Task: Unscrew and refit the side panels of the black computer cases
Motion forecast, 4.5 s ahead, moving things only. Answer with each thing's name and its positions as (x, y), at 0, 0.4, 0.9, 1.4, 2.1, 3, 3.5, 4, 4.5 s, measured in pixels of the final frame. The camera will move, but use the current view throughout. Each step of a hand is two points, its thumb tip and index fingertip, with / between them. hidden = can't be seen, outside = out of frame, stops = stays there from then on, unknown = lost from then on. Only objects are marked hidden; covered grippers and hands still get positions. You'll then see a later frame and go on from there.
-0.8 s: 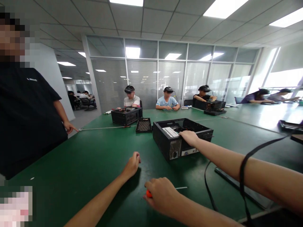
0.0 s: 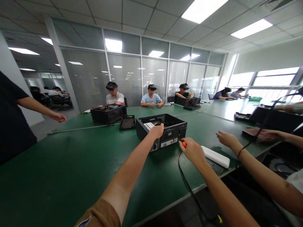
orange-handled screwdriver: (184, 144) (181, 140) (143, 211) (152, 149) (123, 197) (142, 157) (136, 130) stops
black computer case with teal fan: (161, 131) (151, 142) (117, 165) (97, 173) (82, 160) (75, 157) stops
solid black case panel: hidden hidden (150, 139) (143, 140) (118, 178) (122, 185) (122, 181) stops
left hand: (163, 129)/(162, 129) (144, 138)/(143, 138) (84, 143)/(87, 146) (77, 188)/(75, 185) (37, 158)/(40, 153) (129, 146)/(130, 146) (129, 145)/(129, 147) stops
right hand: (181, 143)/(182, 142) (175, 137)/(182, 136) (135, 211)/(136, 177) (149, 149)/(150, 148) (121, 199)/(120, 190) (141, 162)/(140, 159) (134, 131)/(135, 131) (132, 134)/(133, 134) (132, 132)/(133, 133)

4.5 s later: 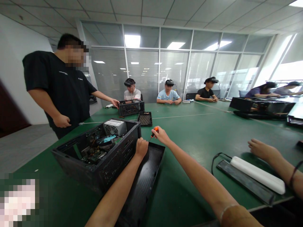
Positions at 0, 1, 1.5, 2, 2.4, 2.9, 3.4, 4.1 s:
orange-handled screwdriver: (155, 131) (160, 131) (158, 132) (158, 132) (158, 132) (152, 128) (151, 128) (147, 127)
right hand: (153, 131)/(154, 131) (157, 130)/(158, 131) (156, 132)/(156, 132) (156, 131)/(156, 132) (155, 131)/(155, 132) (149, 128)/(151, 127) (149, 126)/(150, 127) (144, 128)/(145, 127)

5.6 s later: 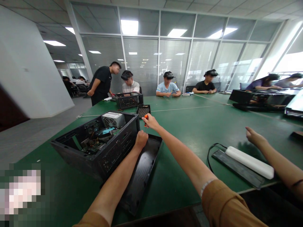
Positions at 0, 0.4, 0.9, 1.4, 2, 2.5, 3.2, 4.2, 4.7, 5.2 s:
orange-handled screwdriver: (146, 119) (146, 118) (146, 119) (147, 119) (147, 119) (148, 119) (153, 118) (142, 164) (139, 165) (150, 204)
solid black case panel: (143, 172) (142, 171) (145, 165) (144, 165) (144, 165) (144, 166) (144, 167) (138, 175) (138, 175) (134, 171)
left hand: (146, 136)/(146, 138) (146, 136)/(146, 138) (146, 136)/(146, 137) (145, 136)/(146, 137) (146, 136)/(146, 137) (146, 136)/(146, 137) (146, 137)/(147, 138) (135, 165)/(134, 166) (132, 168)/(135, 164) (81, 158)/(87, 155)
right hand: (143, 118)/(145, 119) (143, 118)/(144, 118) (142, 119)/(146, 119) (144, 118)/(145, 120) (143, 118)/(147, 119) (145, 119)/(146, 120) (149, 117)/(152, 119) (140, 167)/(140, 164) (136, 169)/(140, 166) outside/(145, 196)

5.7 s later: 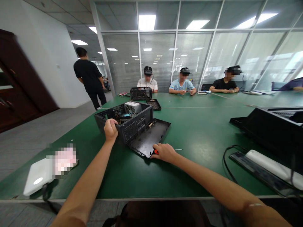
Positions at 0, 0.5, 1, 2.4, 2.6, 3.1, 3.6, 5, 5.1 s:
orange-handled screwdriver: (157, 151) (148, 135) (146, 133) (178, 140) (179, 139) (176, 141) (161, 146) (164, 147) (164, 147)
black computer case with teal fan: (125, 120) (128, 111) (128, 107) stops
solid black case panel: (150, 137) (148, 125) (147, 121) (146, 118) (146, 117) (144, 119) stops
left hand: (112, 121)/(116, 122) (126, 124)/(127, 124) (144, 134)/(144, 135) (142, 128)/(141, 128) (141, 127)/(139, 127) (145, 130)/(143, 130) (154, 143)/(157, 142) stops
right hand: (151, 157)/(155, 149) (144, 138)/(148, 134) (144, 133)/(146, 131) (176, 139)/(177, 138) (177, 138)/(178, 138) (173, 140)/(175, 139) (159, 146)/(161, 145) (162, 147)/(163, 146) (162, 147)/(163, 146)

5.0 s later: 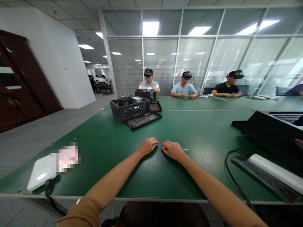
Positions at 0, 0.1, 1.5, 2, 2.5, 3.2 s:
orange-handled screwdriver: (165, 148) (165, 148) (172, 178) (205, 226) outside (237, 150)
black computer case with perforated side: (275, 132) (275, 132) (275, 132) (202, 124) (200, 125) (177, 136)
left hand: (156, 144)/(159, 145) (156, 145)/(159, 145) (159, 129)/(161, 127) (195, 115)/(194, 120) (212, 128)/(209, 128) (178, 138)/(176, 140)
right hand: (163, 148)/(164, 147) (163, 148)/(164, 147) (167, 185)/(165, 176) (195, 131)/(182, 129) (206, 226)/(198, 215) (223, 148)/(232, 143)

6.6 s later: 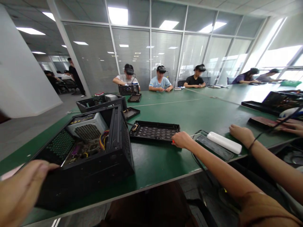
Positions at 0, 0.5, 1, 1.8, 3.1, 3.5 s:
orange-handled screwdriver: (174, 143) (178, 139) (164, 167) (178, 152) (151, 112) (148, 110)
perforated black case panel: (154, 132) (156, 132) (157, 142) (157, 151) stops
right hand: (173, 144)/(176, 142) (176, 141)/(178, 139) (164, 166)/(167, 166) (171, 152)/(174, 151) (149, 111)/(150, 110) (145, 110)/(146, 110)

